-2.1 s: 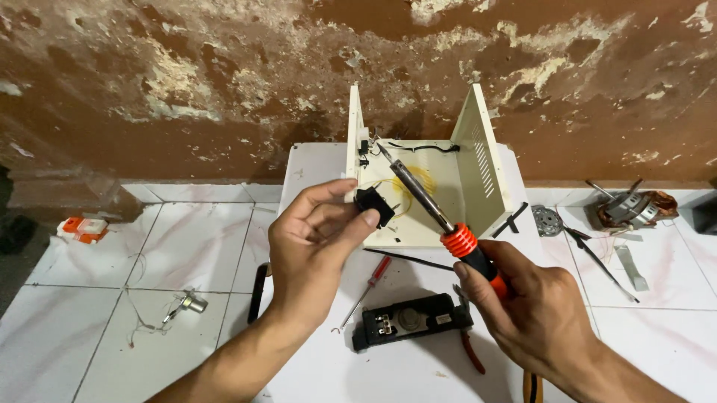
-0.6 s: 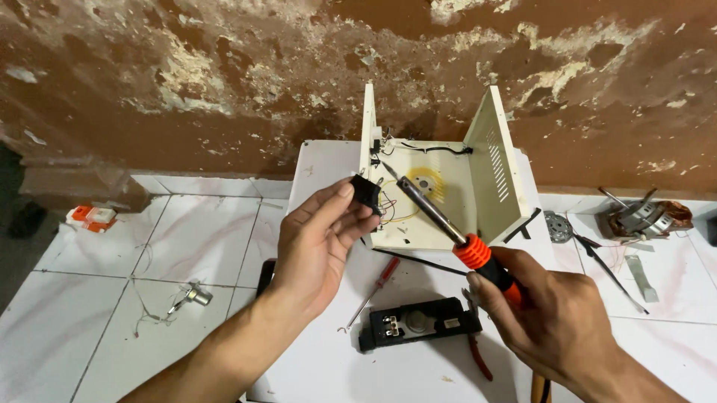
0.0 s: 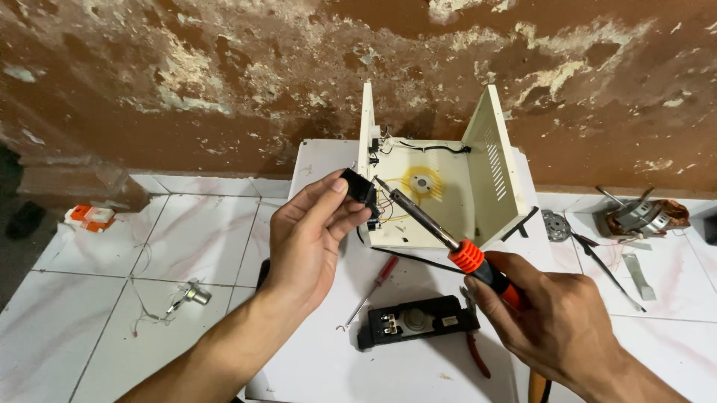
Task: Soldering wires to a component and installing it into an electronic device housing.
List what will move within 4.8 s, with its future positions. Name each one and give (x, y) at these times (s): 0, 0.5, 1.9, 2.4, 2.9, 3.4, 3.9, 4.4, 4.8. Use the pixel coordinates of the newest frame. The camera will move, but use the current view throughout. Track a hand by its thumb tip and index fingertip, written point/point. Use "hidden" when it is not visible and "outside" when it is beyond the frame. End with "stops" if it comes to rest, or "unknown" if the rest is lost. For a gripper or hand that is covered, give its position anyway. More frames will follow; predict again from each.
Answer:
orange and black soldering iron: (467, 257) (468, 256) (474, 258) (473, 257) (472, 260) (485, 248) (470, 261) (482, 240) (469, 260)
small black rocker switch: (357, 187) (360, 187) (365, 190) (371, 198) (370, 199) (369, 203) stops
left hand: (342, 189)/(345, 176) (342, 190)/(344, 176) (365, 202)/(355, 186) (374, 205)/(365, 201) (370, 205)/(363, 202) (371, 209)/(365, 204) stops
right hand: (476, 288)/(488, 261) (478, 287)/(489, 260) (486, 286)/(487, 269) (484, 287)/(490, 268) (481, 290)/(488, 268) (493, 277)/(500, 263) (480, 289)/(485, 271) (491, 266)/(499, 271) (480, 291)/(485, 274)

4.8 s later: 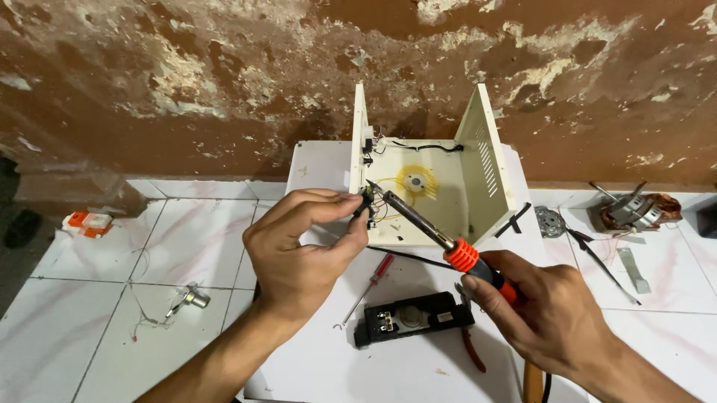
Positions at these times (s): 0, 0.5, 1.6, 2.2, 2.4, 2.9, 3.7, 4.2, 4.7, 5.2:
orange and black soldering iron: (462, 255) (462, 256) (462, 245) (465, 246) (454, 252) (449, 250) (449, 253) (457, 240) (470, 244) (482, 226)
small black rocker switch: (363, 204) (364, 204) (366, 203) (385, 217) (395, 221) (397, 220) (400, 226) (396, 221) (388, 215) (396, 216)
left hand: (365, 209)/(358, 203) (366, 209)/(359, 203) (365, 207)/(360, 202) (385, 224)/(378, 215) (395, 229)/(389, 217) (397, 227)/(392, 215) (399, 232)/(396, 222) (395, 227)/(389, 216) (388, 227)/(378, 215) (390, 233)/(380, 219)
right hand: (472, 285)/(478, 268) (472, 283)/(477, 270) (472, 274)/(477, 256) (473, 278)/(481, 268) (461, 283)/(464, 266) (459, 281)/(463, 266) (458, 284)/(464, 267) (464, 270)/(469, 260) (475, 275)/(485, 269) (488, 255)/(497, 251)

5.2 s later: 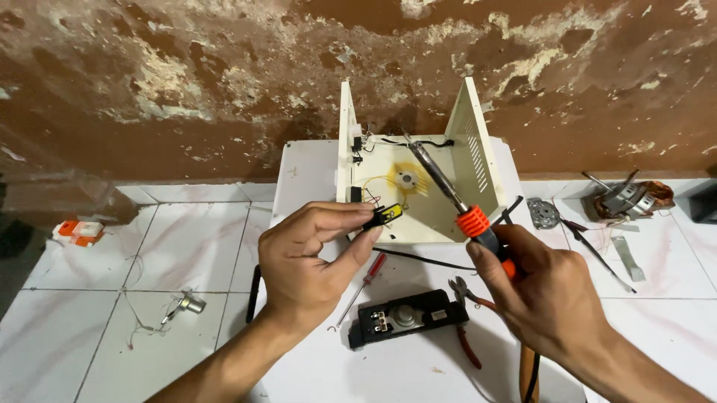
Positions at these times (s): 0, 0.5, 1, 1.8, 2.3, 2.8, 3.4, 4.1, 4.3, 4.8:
orange and black soldering iron: (473, 222) (468, 243) (465, 238) (480, 216) (482, 190) (488, 190) (464, 199) (514, 191) (515, 224) (452, 253)
small black rocker switch: (382, 216) (359, 195) (350, 193) (352, 195) (354, 230) (337, 293) (341, 318) (380, 269) (386, 272) (390, 275)
left hand: (377, 233)/(366, 220) (357, 210)/(341, 197) (353, 210)/(336, 197) (339, 199)/(337, 177) (346, 235)/(363, 206) unknown
right hand: (479, 252)/(489, 246) (475, 274)/(483, 263) (474, 268)/(483, 258) (486, 249)/(494, 232) (498, 233)/(494, 240) (501, 243)/(490, 239) (490, 254)/(476, 236) (583, 217)/(569, 198) (602, 207)/(576, 213) (491, 229)/(480, 242)

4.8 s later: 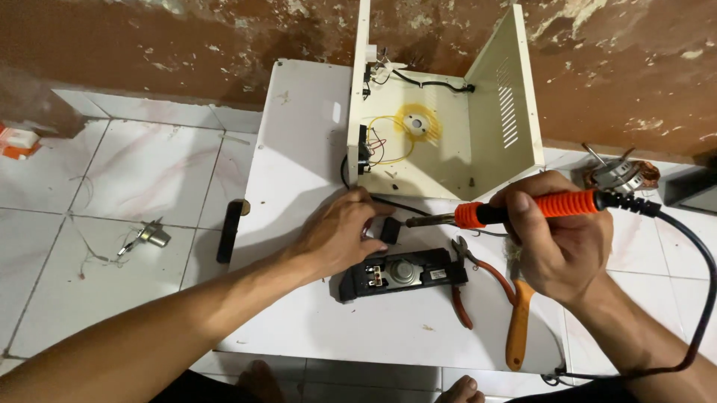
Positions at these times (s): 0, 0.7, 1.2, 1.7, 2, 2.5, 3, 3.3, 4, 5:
orange and black soldering iron: (469, 215) (453, 218) stops
right hand: (522, 192)/(503, 205) (495, 193)/(480, 204) (493, 195)/(475, 208) (491, 193)/(477, 206) (492, 194)/(476, 205) (489, 193)/(476, 204) (493, 193)/(481, 203) (489, 195)/(478, 204) (488, 195)/(477, 205) (483, 198)/(473, 209)

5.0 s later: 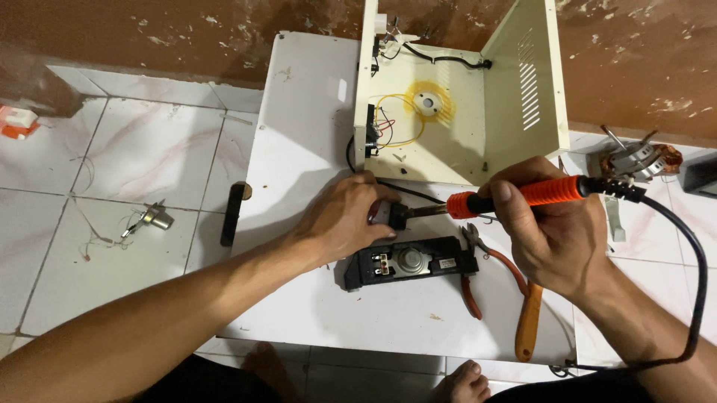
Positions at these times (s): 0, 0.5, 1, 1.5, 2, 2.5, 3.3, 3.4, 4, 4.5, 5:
orange and black soldering iron: (462, 205) (484, 198) (467, 204) (466, 204) (465, 204) (475, 202) (464, 205) (464, 204) (464, 204) (477, 205) (470, 204)
right hand: (501, 183)/(489, 194) (541, 174)/(521, 185) (513, 182)/(494, 192) (509, 178)/(495, 188) (507, 180)/(492, 189) (525, 179)/(509, 189) (507, 180)/(493, 191) (506, 180)/(491, 191) (503, 182)/(489, 192) (524, 182)/(509, 192) (510, 183)/(497, 191)

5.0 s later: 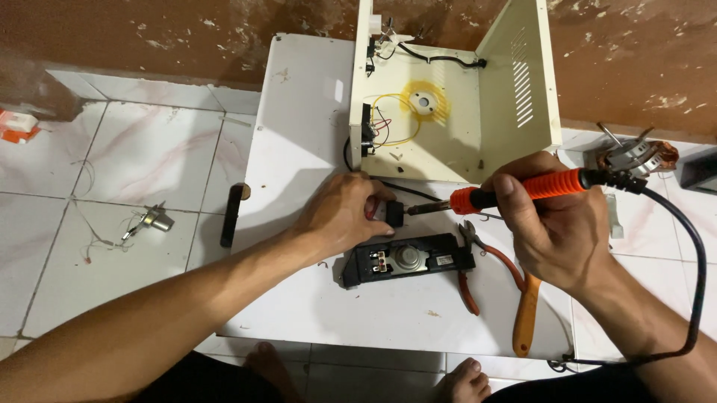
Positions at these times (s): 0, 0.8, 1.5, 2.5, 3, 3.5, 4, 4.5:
orange and black soldering iron: (465, 200) (462, 203) (469, 201) (467, 200) (489, 194) (464, 203) (500, 181) (643, 182)
small black rocker switch: (389, 213) (388, 213) (389, 213) (389, 211) (389, 212) (389, 212) (393, 211) (352, 134)
left hand: (392, 233)/(393, 202) (392, 234)/(392, 201) (392, 233)/(395, 204) (393, 235)/(393, 203) (393, 232)/(395, 204) (394, 234)/(393, 201) (398, 233)/(398, 200) (368, 171)/(330, 125)
right hand: (504, 179)/(492, 187) (500, 182)/(487, 190) (510, 179)/(496, 189) (504, 179)/(491, 188) (556, 171)/(538, 186) (505, 182)/(491, 189) (567, 168)/(552, 170) (637, 255)/(629, 216)

